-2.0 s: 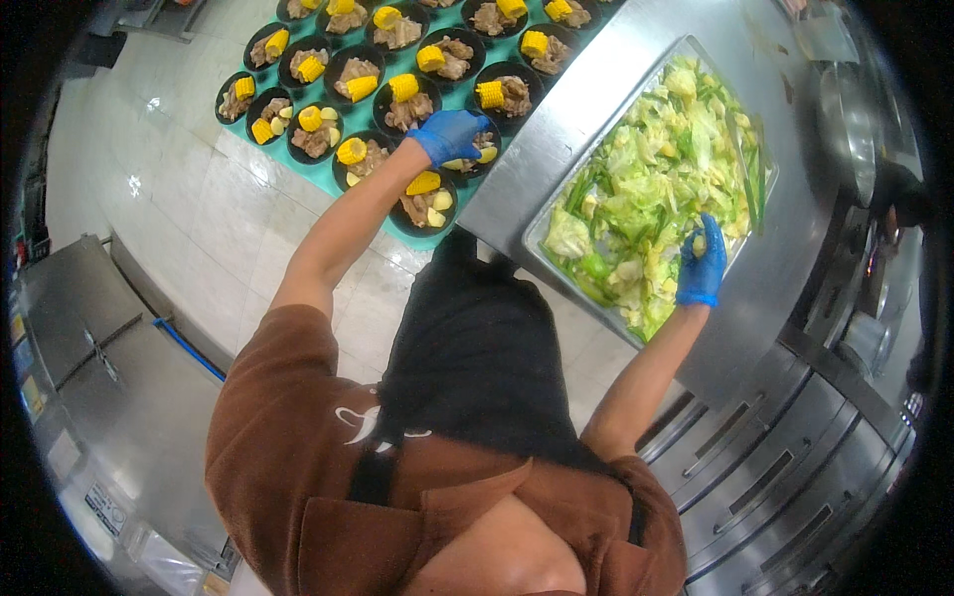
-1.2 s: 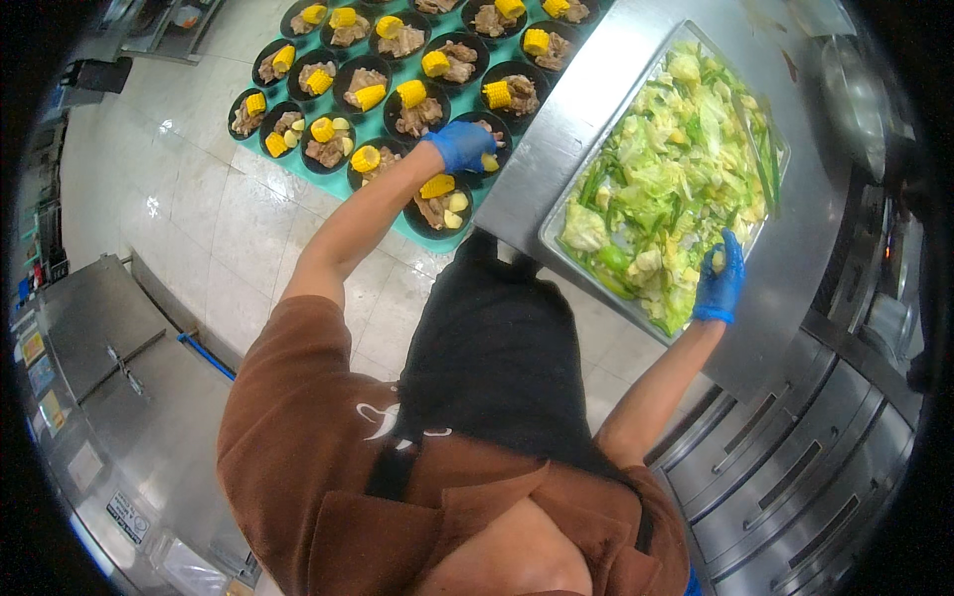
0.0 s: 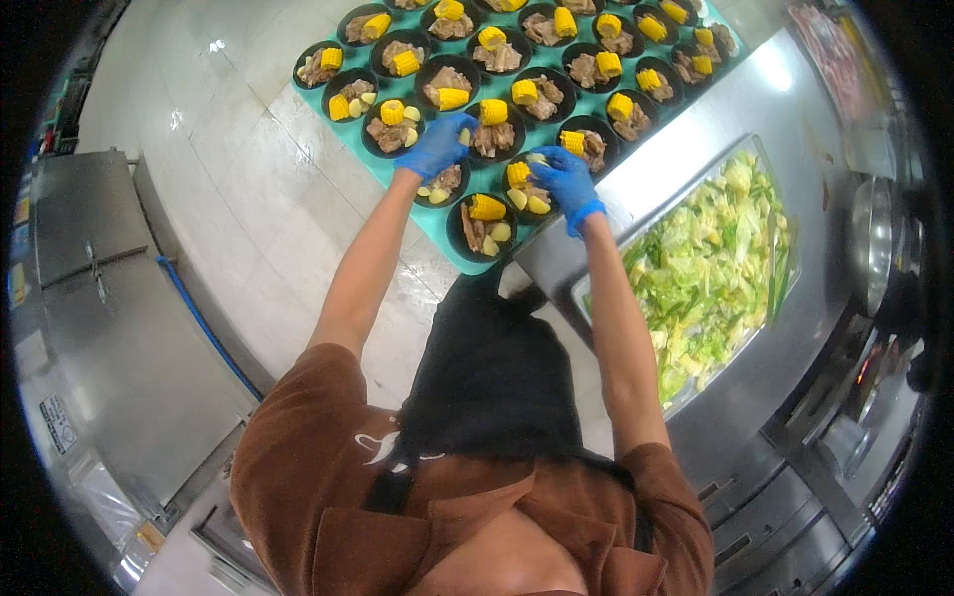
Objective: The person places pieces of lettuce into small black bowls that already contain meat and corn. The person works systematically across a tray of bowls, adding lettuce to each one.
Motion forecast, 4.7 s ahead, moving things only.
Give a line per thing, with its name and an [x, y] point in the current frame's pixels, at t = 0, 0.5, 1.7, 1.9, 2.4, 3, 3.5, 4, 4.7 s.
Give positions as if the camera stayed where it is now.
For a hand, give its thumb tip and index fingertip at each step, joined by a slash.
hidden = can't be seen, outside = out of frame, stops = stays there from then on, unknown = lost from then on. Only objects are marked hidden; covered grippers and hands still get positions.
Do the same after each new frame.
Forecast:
pale potato chunk: [537, 159] [496, 143] [497, 152] [499, 153] [499, 153] [499, 153] [499, 153] hidden hidden
left hand: [461, 145]/[474, 126] [479, 146]/[484, 134] [484, 153]/[478, 140] [485, 157]/[483, 142] [477, 153]/[478, 141] [472, 153]/[476, 139] [473, 139]/[478, 120] [658, 255]/[668, 236] [690, 226]/[691, 215]
right hand: [532, 165]/[530, 152] [503, 151]/[495, 138] [506, 154]/[514, 145] [529, 126]/[534, 117] [705, 206]/[712, 194] [756, 345]/[762, 338] [724, 375]/[730, 368] [702, 273]/[715, 260] [751, 297]/[758, 283]

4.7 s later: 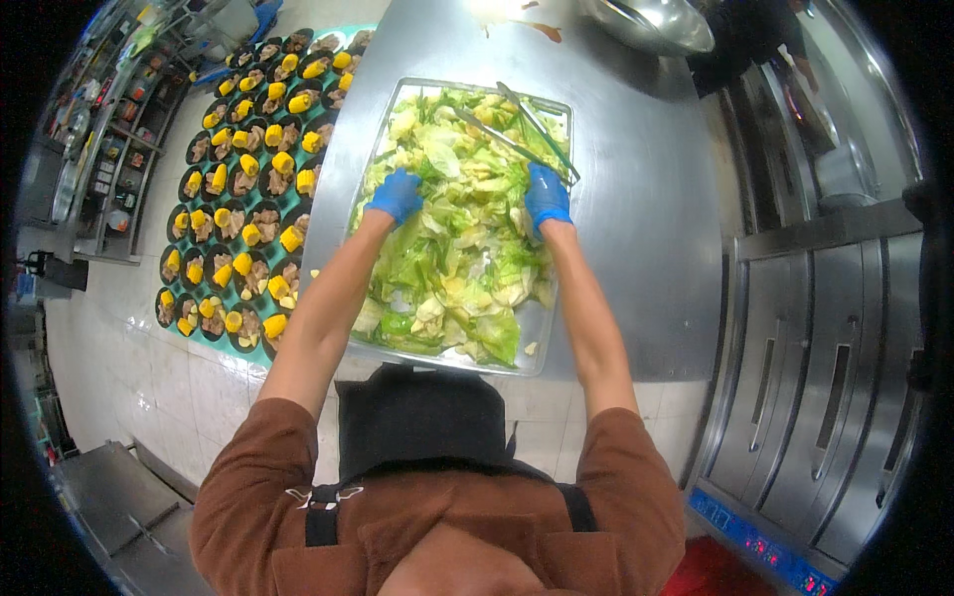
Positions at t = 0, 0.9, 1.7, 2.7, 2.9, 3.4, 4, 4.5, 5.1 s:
green-handled metal tongs: [528, 134] [511, 114] [505, 106] [507, 89] [468, 88] [443, 91] [430, 93] [478, 85] [475, 145]
left hand: [418, 198]/[415, 189] [406, 216]/[404, 199] [414, 210]/[403, 185] [397, 270]/[379, 252] [382, 304]/[361, 289] [384, 328]/[361, 316] [384, 333]/[360, 321] [381, 352]/[374, 350] [410, 360]/[415, 367]
right hand: [536, 182]/[531, 165] [531, 145]/[541, 127] [516, 127]/[502, 129] [532, 108]/[528, 94] [491, 99]/[483, 84] [475, 101]/[473, 93] [467, 101]/[463, 91] [494, 89]/[508, 85] [485, 155]/[486, 143]

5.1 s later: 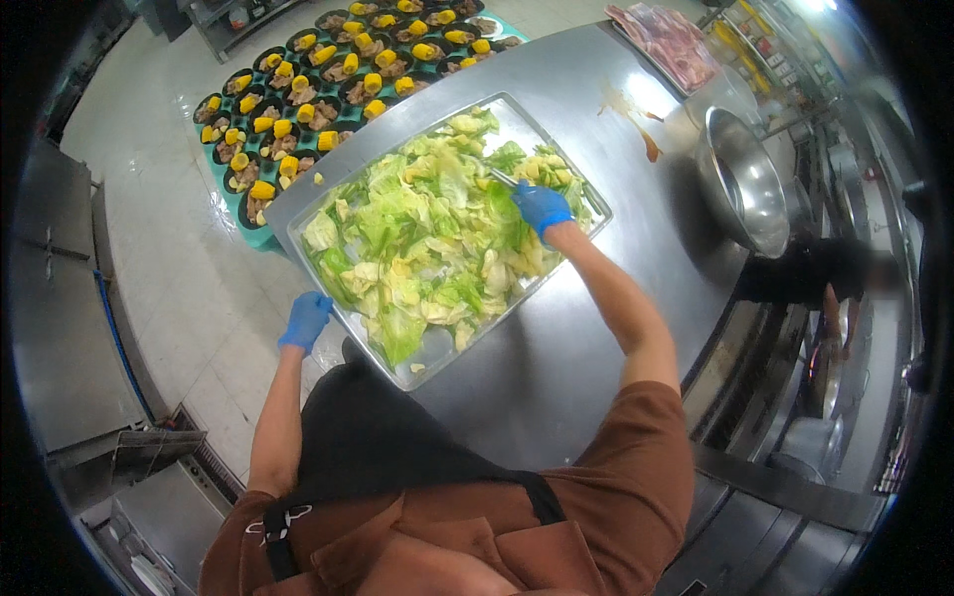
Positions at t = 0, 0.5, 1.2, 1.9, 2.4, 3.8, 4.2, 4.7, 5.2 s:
green-handled metal tongs: [514, 185] [576, 176] [589, 208] [545, 213] [488, 218] [551, 170] stops
handful of potato chunks: hidden hidden hidden hidden hidden hidden [510, 166] [546, 172] [497, 155]
left hand: [329, 299]/[328, 309] [332, 296]/[330, 305] [319, 280]/[314, 292] [331, 266]/[325, 274] [329, 263]/[325, 267] [436, 240]/[440, 227] [435, 238]/[439, 227] [455, 257]/[458, 257] [370, 171]/[379, 163]
right hand: [515, 198]/[525, 191] [581, 201]/[593, 201] [592, 233]/[605, 232] [553, 245]/[570, 241] [497, 262]/[517, 251] [505, 168]/[505, 160] [516, 172]/[513, 159] [558, 175]/[569, 162] [527, 169]/[546, 156]

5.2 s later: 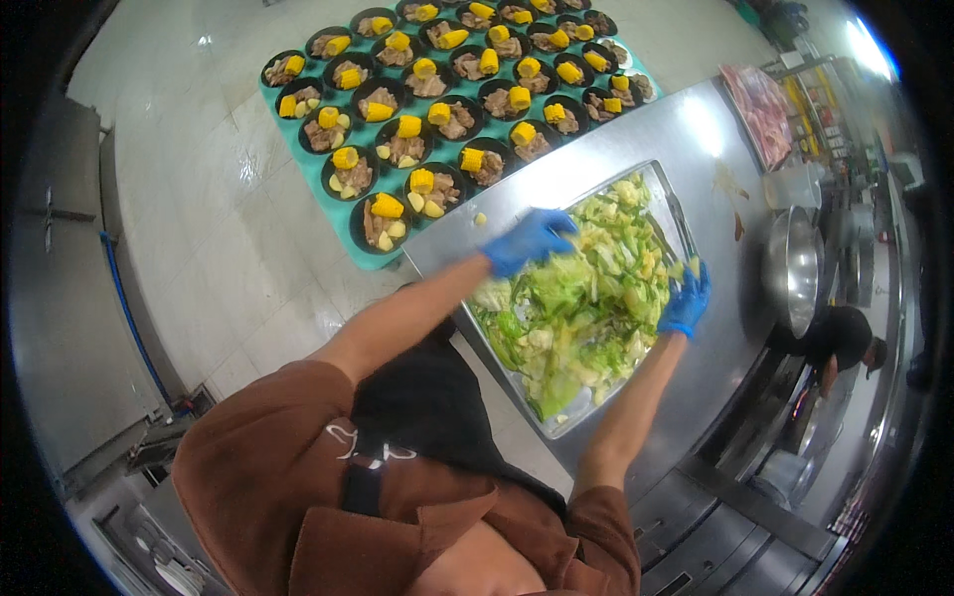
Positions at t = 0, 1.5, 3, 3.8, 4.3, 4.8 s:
pale potato wedge: hidden [365, 157] [367, 152] [473, 151] [537, 173] [513, 210]
handful of potato chunks: [686, 270] [471, 132] [454, 135] [463, 132] stops
left hand: [571, 248]/[575, 236] [371, 171]/[372, 160] [374, 163]/[376, 153] [464, 154]/[476, 148] [529, 173]/[540, 169] [516, 219]/[517, 210]
right hand: [686, 270]/[700, 260] [478, 134]/[483, 136] [465, 144]/[469, 138] [625, 207]/[629, 199] [633, 333]/[648, 323] [619, 303]/[632, 296]

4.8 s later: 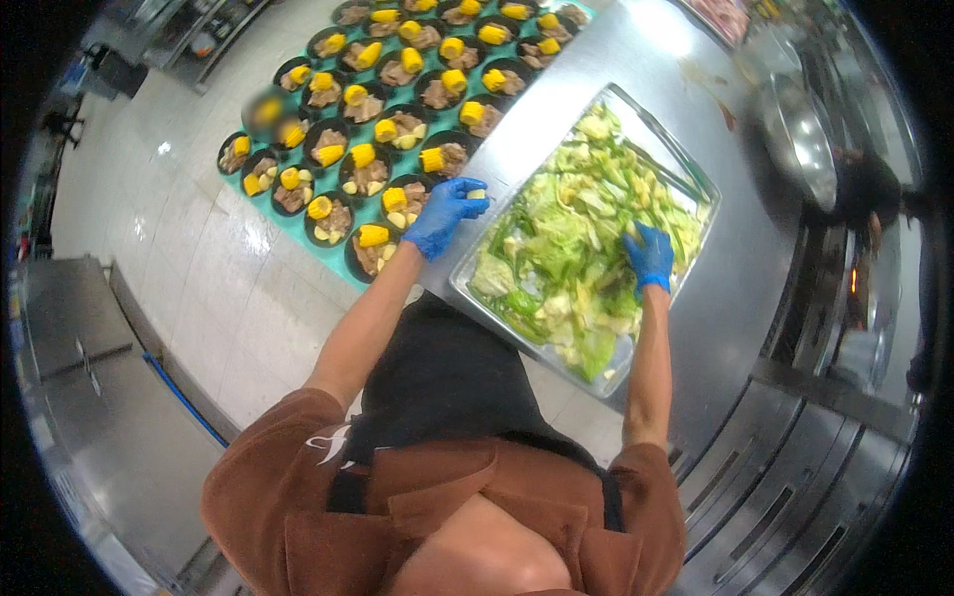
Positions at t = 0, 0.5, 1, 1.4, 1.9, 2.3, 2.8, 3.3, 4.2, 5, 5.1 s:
pale potato wedge: [477, 195] [451, 176] stops
pale potato chunk: [632, 238] [548, 157] [497, 167] [467, 175] [471, 172] [467, 172] [466, 173] [456, 170] [462, 171] [455, 167] [455, 167]
left hand: [485, 200]/[485, 191] [457, 180]/[460, 170] [452, 163]/[461, 152] [439, 192]/[448, 184] [445, 196]/[454, 186] [441, 194]/[450, 185] [432, 190]/[440, 182] [434, 191]/[444, 181] [398, 197]/[405, 186] [459, 217]/[456, 206] [457, 218]/[453, 205]
right hand: [627, 238]/[638, 225] [539, 164]/[545, 146] [475, 159]/[476, 159] [467, 175]/[463, 166] [479, 160]/[484, 157] [475, 167]/[480, 163] [474, 165]/[478, 161] [462, 165]/[462, 165] [462, 158]/[456, 152] [667, 300]/[674, 289] [670, 308]/[676, 298]

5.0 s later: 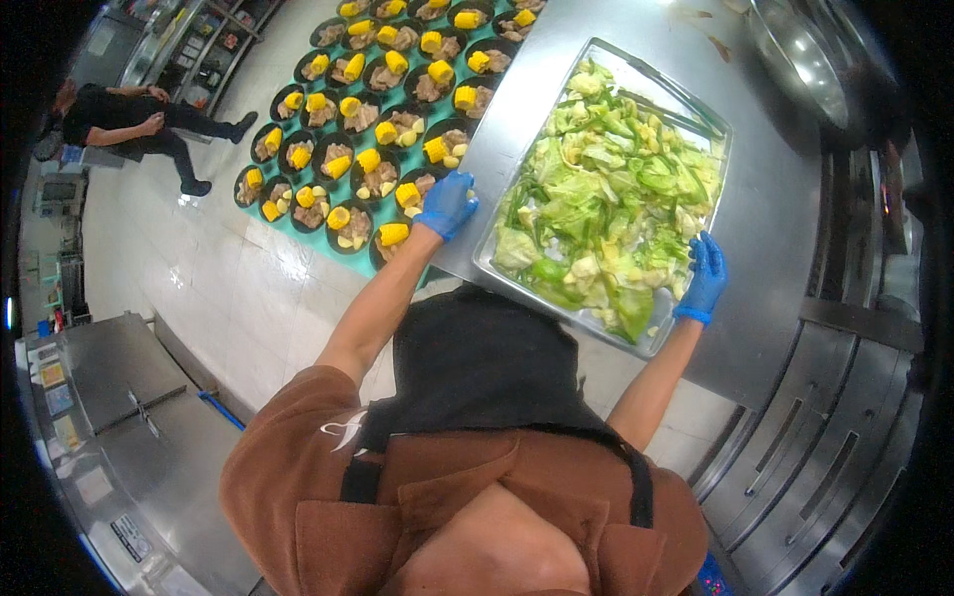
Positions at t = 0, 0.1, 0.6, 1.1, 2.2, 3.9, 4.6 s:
left hand: [473, 197]/[468, 188] [472, 199]/[466, 188] [377, 336]/[372, 337] [523, 417]/[519, 421] [380, 386]/[379, 381] [557, 141]/[553, 128] [586, 119]/[583, 110]
right hand: [697, 246]/[702, 234] [702, 254]/[706, 243] [699, 214]/[699, 197] [519, 53]/[504, 45] [628, 166]/[617, 155] [643, 120]/[640, 107] [646, 136]/[645, 126]

